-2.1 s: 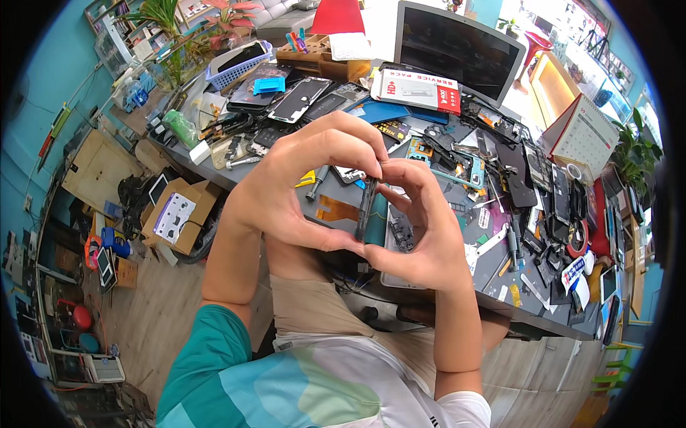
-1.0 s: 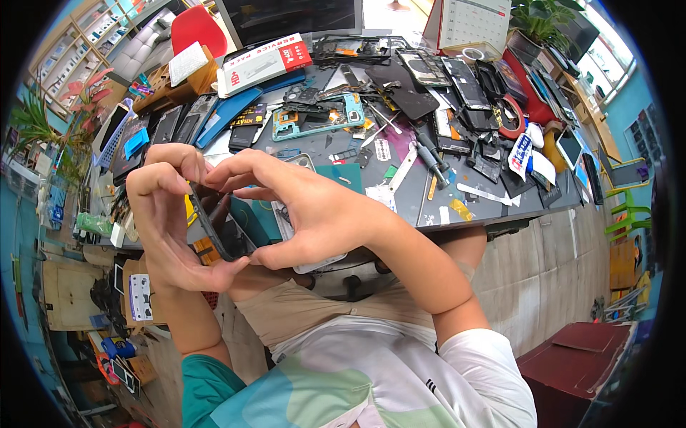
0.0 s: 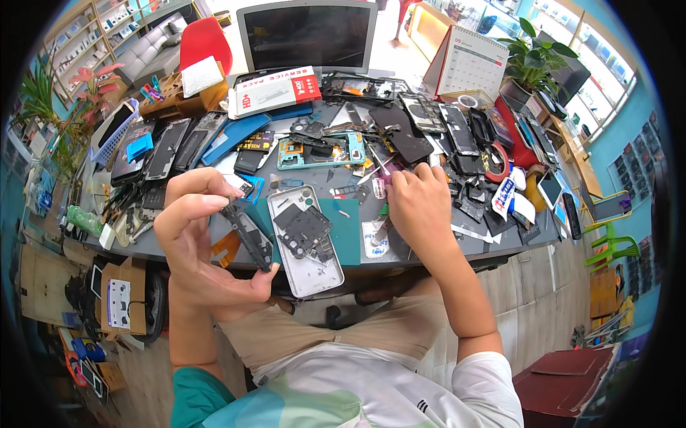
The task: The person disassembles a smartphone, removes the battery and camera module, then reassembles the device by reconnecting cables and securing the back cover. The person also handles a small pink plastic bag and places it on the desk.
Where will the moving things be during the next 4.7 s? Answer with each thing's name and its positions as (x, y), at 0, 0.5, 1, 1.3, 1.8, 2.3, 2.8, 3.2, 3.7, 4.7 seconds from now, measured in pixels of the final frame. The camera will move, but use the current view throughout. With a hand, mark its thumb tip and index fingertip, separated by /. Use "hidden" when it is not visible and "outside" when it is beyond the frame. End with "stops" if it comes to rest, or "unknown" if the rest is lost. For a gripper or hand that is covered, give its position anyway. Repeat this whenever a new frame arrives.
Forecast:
black smartphone chassis with screen: (250, 233) (256, 237) (249, 252) (250, 254) (254, 254) (261, 252) (261, 253) (264, 257) (273, 249) (284, 253)
translucent pink plastic film: (388, 173) (388, 173) (388, 173) (388, 173) (388, 173) (372, 184) (367, 184) (374, 178) (413, 143) (346, 180)
left hand: (269, 263)/(212, 199) (282, 263)/(235, 195) (280, 275)/(210, 220) (287, 280)/(177, 228) (288, 278)/(181, 226) (294, 277)/(193, 223) (291, 279)/(181, 225) (292, 277)/(181, 232) (302, 264)/(236, 232) (307, 268)/(277, 252)
right hand: (398, 189)/(400, 190) (394, 182)/(395, 179) (387, 185)/(388, 168) (386, 185)/(386, 170) (383, 192)/(383, 167) (392, 182)/(391, 165) (384, 189)/(378, 170) (390, 167)/(385, 142) (425, 133)/(414, 115) (366, 180)/(375, 155)

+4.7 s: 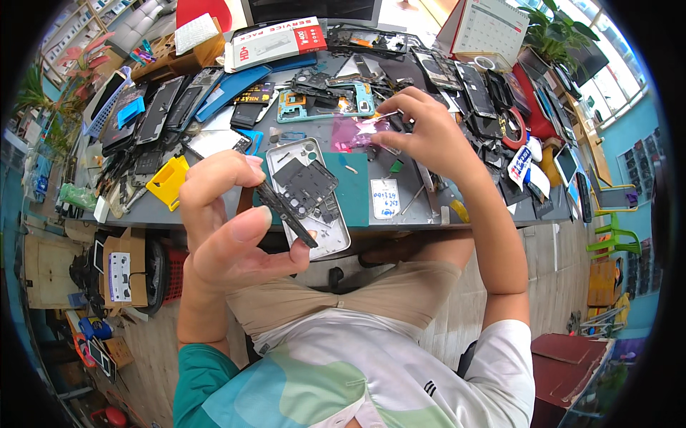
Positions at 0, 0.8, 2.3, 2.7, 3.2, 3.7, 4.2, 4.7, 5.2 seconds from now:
translucent pink plastic film: (357, 133) (361, 131) (332, 262) (286, 237) (266, 270) (276, 288) (288, 299) (302, 291) (308, 300)
left hand: (311, 229)/(274, 212) (312, 229)/(270, 211) (318, 292)/(277, 256) (313, 303)/(269, 236) (234, 321)/(242, 210) (195, 289)/(233, 207) (276, 233)/(255, 198) (292, 216)/(281, 190) (322, 221)/(298, 180)
right hand: (378, 135)/(387, 109) (380, 134)/(383, 114) (308, 261)/(320, 232) (305, 257)/(310, 235) (324, 276)/(337, 265) (331, 290)/(341, 272) (334, 292)/(342, 275) (337, 277)/(345, 261) (335, 280)/(340, 261)

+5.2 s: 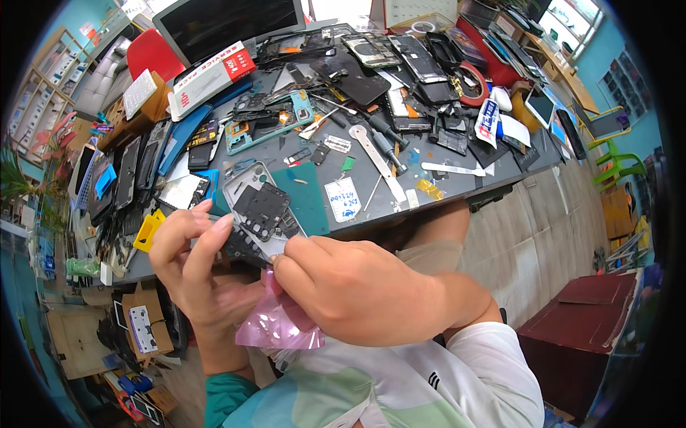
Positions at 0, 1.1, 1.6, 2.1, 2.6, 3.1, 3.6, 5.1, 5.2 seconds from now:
black smartphone chassis with screen: (242, 246) (241, 204) (238, 209) (236, 207) (228, 206) (222, 214) (234, 215) (222, 233) (221, 232)
translucent pink plastic film: (279, 320) (319, 200) (305, 193) (296, 187) (283, 241) (278, 266) (284, 263) (252, 286) (249, 286)
left hand: (275, 244)/(227, 218) (254, 226)/(227, 155) (263, 236)/(226, 156) (270, 230)/(220, 151) (264, 237)/(212, 152) (250, 247)/(200, 166) (259, 243)/(218, 170) (252, 253)/(194, 190) (253, 252)/(196, 190)
right hand: (302, 296)/(298, 279) (295, 234)/(286, 222) (290, 236)/(281, 225) (286, 234)/(280, 223) (278, 244)/(267, 225) (275, 261)/(260, 238) (289, 264)/(290, 251) (266, 284)/(261, 257) (266, 281)/(260, 254)

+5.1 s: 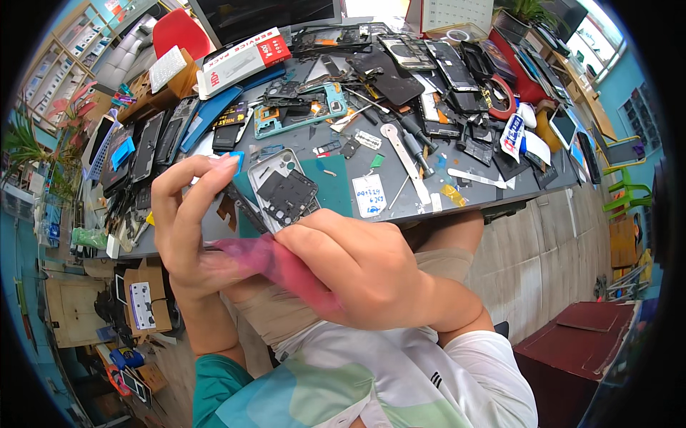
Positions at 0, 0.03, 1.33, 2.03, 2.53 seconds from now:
black smartphone chassis with screen: (248, 211) (247, 209) (254, 204) (263, 193) (244, 190)
translucent pink plastic film: (274, 267) (271, 267) (307, 269) (363, 219) (363, 219)
left hand: (275, 235)/(225, 164) (275, 234)/(227, 164) (266, 216)/(235, 153) (277, 219)/(248, 144) (272, 201)/(222, 129)
right hand: (288, 267)/(289, 238) (288, 263)/(288, 236) (300, 244)/(292, 229) (315, 220)/(306, 211) (306, 207)/(296, 194)

